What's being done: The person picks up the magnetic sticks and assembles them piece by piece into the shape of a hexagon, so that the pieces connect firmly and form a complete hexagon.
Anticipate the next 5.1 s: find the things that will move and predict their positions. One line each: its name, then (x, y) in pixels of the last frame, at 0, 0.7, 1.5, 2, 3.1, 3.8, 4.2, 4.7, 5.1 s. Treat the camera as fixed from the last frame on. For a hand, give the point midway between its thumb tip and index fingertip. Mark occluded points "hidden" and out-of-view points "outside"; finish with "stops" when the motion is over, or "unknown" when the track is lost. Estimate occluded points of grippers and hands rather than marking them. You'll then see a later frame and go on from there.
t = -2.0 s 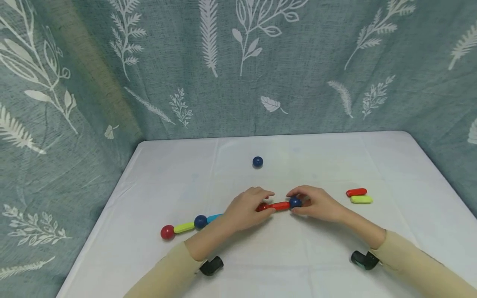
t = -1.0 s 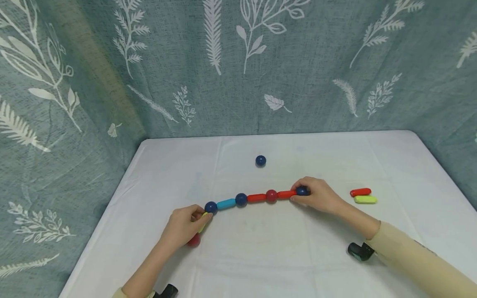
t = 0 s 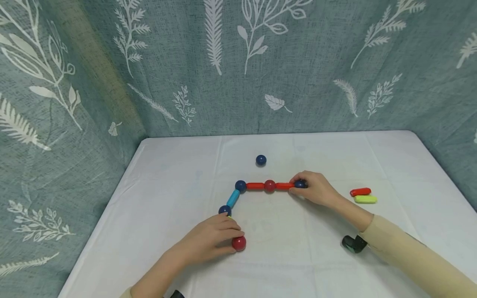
magnetic stick and ball assembly: (241, 186) (237, 199) (244, 224) (241, 215) (234, 222) (231, 229) (227, 232) stops
red magnetic stick: (361, 192) (361, 192) (361, 192) hidden (300, 189) (287, 187) (281, 186) stops
left hand: (231, 240) (263, 251) (277, 192) (276, 182) (272, 185) (265, 186) stops
right hand: (280, 186) (270, 182) (275, 181) (322, 183) (286, 188) (276, 187) (269, 183) (255, 161) (252, 163)

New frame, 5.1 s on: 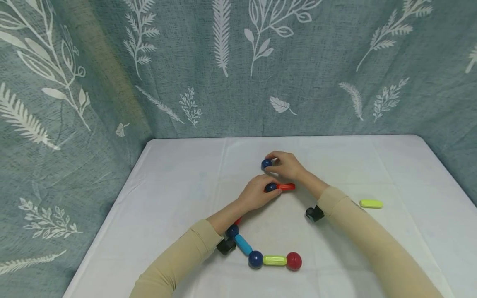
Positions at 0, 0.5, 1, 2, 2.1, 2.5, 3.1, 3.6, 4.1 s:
magnetic stick and ball assembly: (233, 231) (233, 231) (234, 231) (240, 239) (240, 239) (240, 240) (240, 241) (244, 246) (253, 221)
dark blue magnetic ball: (267, 165) (295, 174) (301, 184) stops
lime yellow magnetic stick: (371, 204) (371, 204) (371, 204) (372, 202) (372, 202) (372, 201) (328, 197) (311, 194) (310, 191)
left hand: (270, 187) (271, 186) (271, 187) (289, 184) (289, 184) (289, 184) (289, 185) (287, 186) (287, 248)
right hand: (257, 163) (282, 172) (289, 183) (311, 186) (320, 188) (348, 199) (312, 195) (297, 191) (286, 186)

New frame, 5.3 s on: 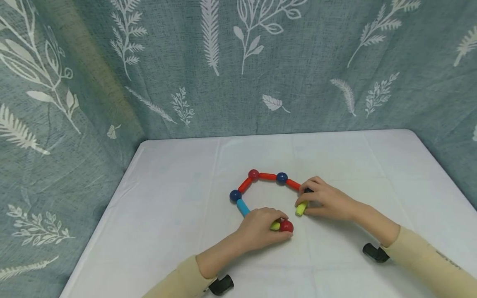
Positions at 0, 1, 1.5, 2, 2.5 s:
magnetic stick and ball assembly: (269, 200) (273, 201) (278, 196) stops
left hand: (279, 224) (241, 177) (248, 175) (248, 174) (244, 185)
right hand: (290, 208) (279, 189) (283, 179) (284, 179) (289, 185)

